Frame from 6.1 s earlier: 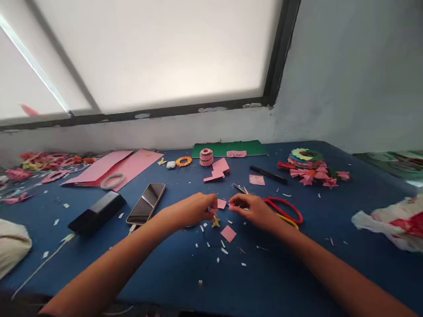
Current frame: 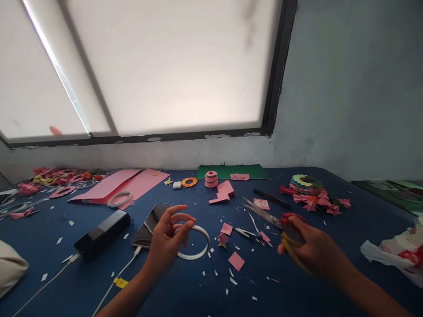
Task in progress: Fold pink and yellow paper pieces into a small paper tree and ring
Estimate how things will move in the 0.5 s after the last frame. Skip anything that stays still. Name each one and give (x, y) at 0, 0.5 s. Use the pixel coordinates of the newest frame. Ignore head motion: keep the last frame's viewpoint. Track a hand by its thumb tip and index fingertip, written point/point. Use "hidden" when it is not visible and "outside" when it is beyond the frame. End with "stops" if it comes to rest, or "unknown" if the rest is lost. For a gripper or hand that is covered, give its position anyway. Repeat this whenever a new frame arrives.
red and yellow handled scissors: (284, 229) (281, 254)
white tape roll: (192, 242) (231, 275)
left hand: (193, 220)/(188, 208) (224, 265)/(228, 233)
right hand: (279, 243)/(282, 233) (251, 267)/(258, 270)

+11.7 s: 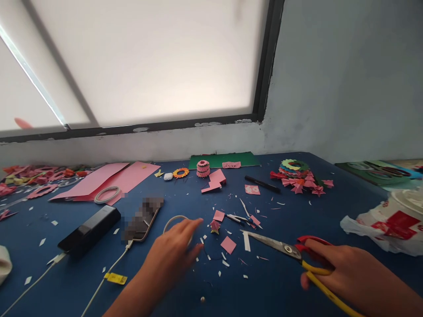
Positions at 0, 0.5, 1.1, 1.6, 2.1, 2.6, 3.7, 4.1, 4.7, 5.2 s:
red and yellow handled scissors: (297, 255) (289, 250) (304, 238) stops
yellow folded paper star: (215, 231) (215, 231) (215, 231) (215, 231) (215, 231) (215, 231) hidden hidden hidden (226, 225)
pink folded paper star: (215, 225) (215, 225) (215, 225) (215, 225) (215, 225) (215, 225) (215, 225) (215, 225) (215, 225) (220, 218)
short strip of white tape: (247, 240) (228, 231) (226, 240) (220, 236) (213, 227) (207, 208) (230, 207) (228, 204) hidden hidden
left hand: (201, 246)/(206, 222) (229, 236)/(232, 237) (228, 233)/(224, 215) (225, 234)/(220, 214) (211, 214)/(205, 202) (203, 207)/(200, 196) (230, 224)/(203, 186) (226, 224)/(203, 186) (220, 225)/(201, 189) (221, 218)/(200, 192)
right hand: (301, 272)/(298, 256) (293, 261)/(287, 249) (238, 233)/(235, 228) (224, 235)/(222, 239) (234, 248)/(230, 258) (247, 231)/(243, 233) (236, 223)/(236, 211) (230, 218)/(231, 211) (227, 224)/(230, 211) (223, 230)/(226, 206)

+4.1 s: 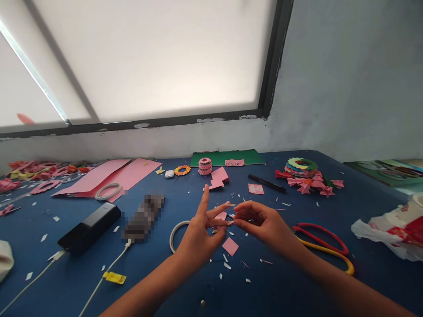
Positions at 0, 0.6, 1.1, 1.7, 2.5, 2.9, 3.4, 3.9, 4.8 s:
yellow folded paper star: hidden hidden (228, 227) (233, 217) (238, 218) (234, 219) (227, 222) (228, 226) (232, 230)
pink folded paper star: (216, 226) (216, 226) (222, 219) (223, 221) (229, 225) (239, 237) (239, 237) (239, 237) hidden
short strip of white tape: (231, 205) hidden hidden (218, 209) (218, 203) (219, 210) (222, 210) (223, 214) (225, 216)
left hand: (228, 227)/(204, 185) (221, 226)/(202, 188) (223, 220)/(201, 191) (226, 221)/(205, 194) (224, 219)/(206, 193) (222, 218)/(211, 196) (230, 225)/(214, 198) (231, 230)/(217, 201) (234, 229)/(218, 204)
right hand: (232, 220)/(234, 212) (229, 226)/(232, 212) (224, 232)/(228, 207) (229, 222)/(238, 202) (231, 224)/(241, 202) (229, 225)/(237, 202) (229, 233)/(237, 205) (241, 223)/(248, 205) (238, 228)/(246, 212)

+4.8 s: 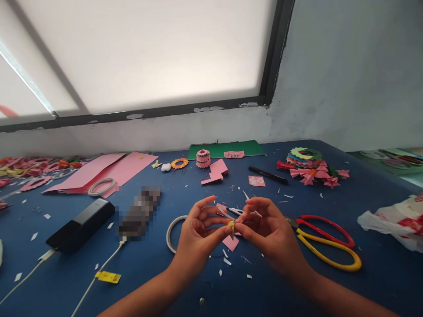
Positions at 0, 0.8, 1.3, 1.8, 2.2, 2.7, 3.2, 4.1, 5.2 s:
yellow folded paper star: (231, 227) (234, 230) (236, 233) (237, 233) (237, 237) (231, 236) (231, 230) (231, 236) (233, 246)
short strip of white tape: (223, 212) (224, 217) (226, 213) (224, 210) (225, 211) (225, 218) (221, 216) (221, 226) (225, 237)
left hand: (234, 226)/(216, 199) (235, 231)/(213, 198) (234, 231)/(213, 197) (235, 234)/(212, 197) (233, 237)/(212, 198) (237, 246)/(217, 206) (233, 237)/(212, 202) (230, 238)/(212, 207) (232, 251)/(220, 215)
right hand: (238, 225)/(246, 206) (238, 226)/(247, 199) (242, 226)/(250, 208) (242, 229)/(249, 208) (242, 236)/(251, 214) (240, 237)/(247, 219) (241, 238)/(245, 219) (239, 240)/(243, 226) (241, 247)/(243, 230)

